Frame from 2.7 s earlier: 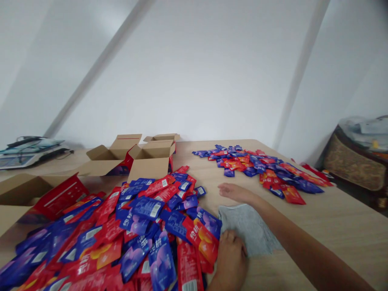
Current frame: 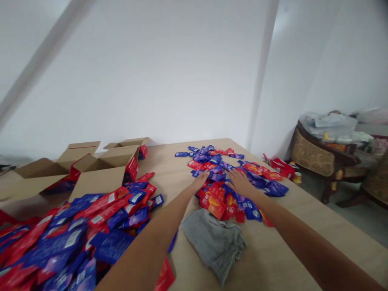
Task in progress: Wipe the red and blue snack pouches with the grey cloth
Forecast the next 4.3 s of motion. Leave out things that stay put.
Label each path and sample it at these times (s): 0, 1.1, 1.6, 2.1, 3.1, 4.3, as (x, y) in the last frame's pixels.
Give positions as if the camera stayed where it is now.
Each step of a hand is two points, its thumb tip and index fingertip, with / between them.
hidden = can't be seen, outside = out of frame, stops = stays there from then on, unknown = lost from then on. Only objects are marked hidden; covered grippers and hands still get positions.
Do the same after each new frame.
grey cloth: (213, 240) hidden (226, 231) (198, 239) (194, 232) (179, 232)
red snack pouch: hidden (221, 235) (210, 236) (191, 261) (188, 221) hidden
left hand: (208, 173)/(209, 171) (211, 243)/(210, 216) (213, 231)/(211, 227) (199, 238)/(201, 225) (189, 228)/(191, 223) (185, 230)/(190, 221)

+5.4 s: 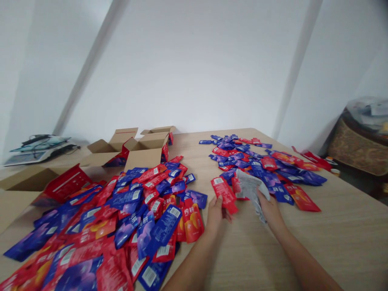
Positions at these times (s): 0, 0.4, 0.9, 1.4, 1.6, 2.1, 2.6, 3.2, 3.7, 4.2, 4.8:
grey cloth: (245, 195) (257, 193) (255, 190) (235, 197) (243, 187) (250, 208) (257, 208) (239, 215) (243, 217) (250, 205) (243, 201)
red snack pouch: (238, 187) (238, 187) (245, 176) (241, 194) (239, 203) (243, 204) (248, 216) (228, 192) (227, 192) hidden hidden
left hand: (224, 194)/(227, 200) (207, 179)/(209, 182) (244, 192)/(241, 187) (232, 201)/(233, 195) (237, 202)/(238, 195) (242, 203)/(241, 205) (245, 205)/(245, 212) (225, 191)/(228, 193) (218, 187)/(221, 195) (216, 174)/(214, 171) (221, 177)/(223, 178)

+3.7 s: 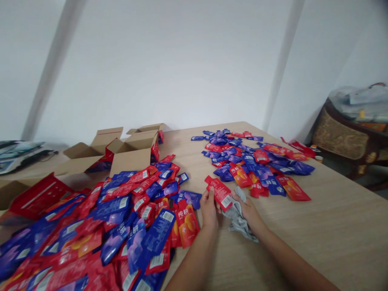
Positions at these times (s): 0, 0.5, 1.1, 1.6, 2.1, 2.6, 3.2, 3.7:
grey cloth: (239, 216) (245, 202) (238, 198) (241, 204) (262, 204) (241, 204) (242, 210) (247, 213)
blue snack pouch: (222, 171) (222, 171) (218, 170) (233, 189) (246, 202) (240, 200) (229, 199) (230, 198)
left hand: (212, 187)/(215, 195) (210, 172)/(207, 169) (214, 175)/(217, 176) (236, 202)/(236, 201) (245, 209)/(245, 217) (240, 208)/(239, 219) (231, 193)/(234, 202) (227, 192)/(231, 205)
right hand: (232, 193)/(229, 200) (248, 184)/(244, 189) (247, 185)/(237, 184) (237, 191)/(238, 180) (254, 183)/(253, 187) (241, 189)/(235, 194) (234, 195)/(232, 196) (237, 189)/(238, 196)

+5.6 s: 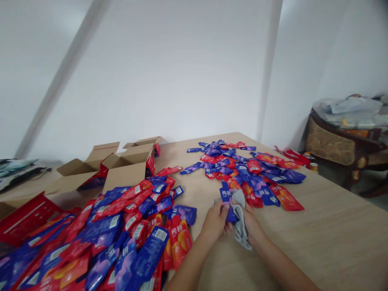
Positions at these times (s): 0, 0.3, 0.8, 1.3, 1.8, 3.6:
grey cloth: (239, 218) (238, 217) (235, 211) (235, 215) (235, 214) hidden
blue snack pouch: (192, 168) (192, 168) (195, 165) (184, 178) (180, 186) (180, 186)
blue snack pouch: (229, 204) (227, 204) (225, 204) (225, 204) (225, 205) (219, 218)

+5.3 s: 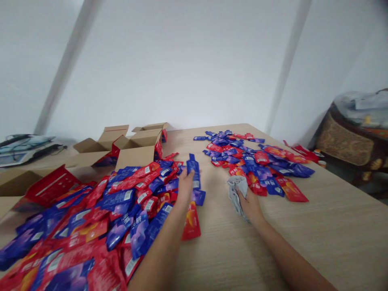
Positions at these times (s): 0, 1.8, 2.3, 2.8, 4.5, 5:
grey cloth: (238, 194) (215, 191) (220, 196) (217, 210) (217, 190) (218, 191)
red snack pouch: (237, 172) (226, 182) (228, 183) hidden hidden (207, 183)
right hand: (237, 189)/(236, 183) (215, 201)/(211, 189) (222, 196)/(217, 185) (219, 204)/(214, 201) (218, 201)/(216, 185) (219, 200)/(220, 186)

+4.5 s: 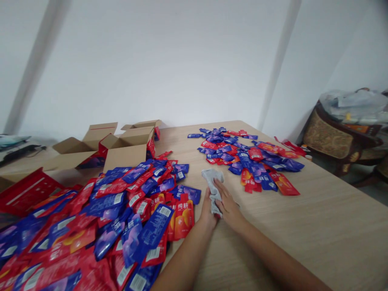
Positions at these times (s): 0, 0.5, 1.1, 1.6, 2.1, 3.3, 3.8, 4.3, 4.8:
grey cloth: (214, 188) (214, 189) (236, 192) (233, 189) (232, 185) (240, 189) (246, 185) (238, 190) (228, 196)
red snack pouch: hidden (203, 181) (178, 168) (131, 169) stops
red snack pouch: hidden (215, 161) (215, 161) (215, 161) (217, 161) (224, 192) (241, 205) (214, 180) (215, 178)
left hand: (215, 189)/(216, 187) (209, 183)/(214, 184) (172, 165)/(179, 173) (212, 165)/(212, 162) (213, 166)/(213, 165) (218, 186)/(221, 182) (241, 204)/(240, 206) (215, 188)/(216, 186) (220, 187)/(220, 186)
right hand: (215, 199)/(213, 183) (215, 198)/(216, 183) (239, 182)/(234, 181) (240, 181)/(234, 179) (240, 180)/(239, 176) (238, 180)/(233, 174) (245, 178)/(243, 176) unknown

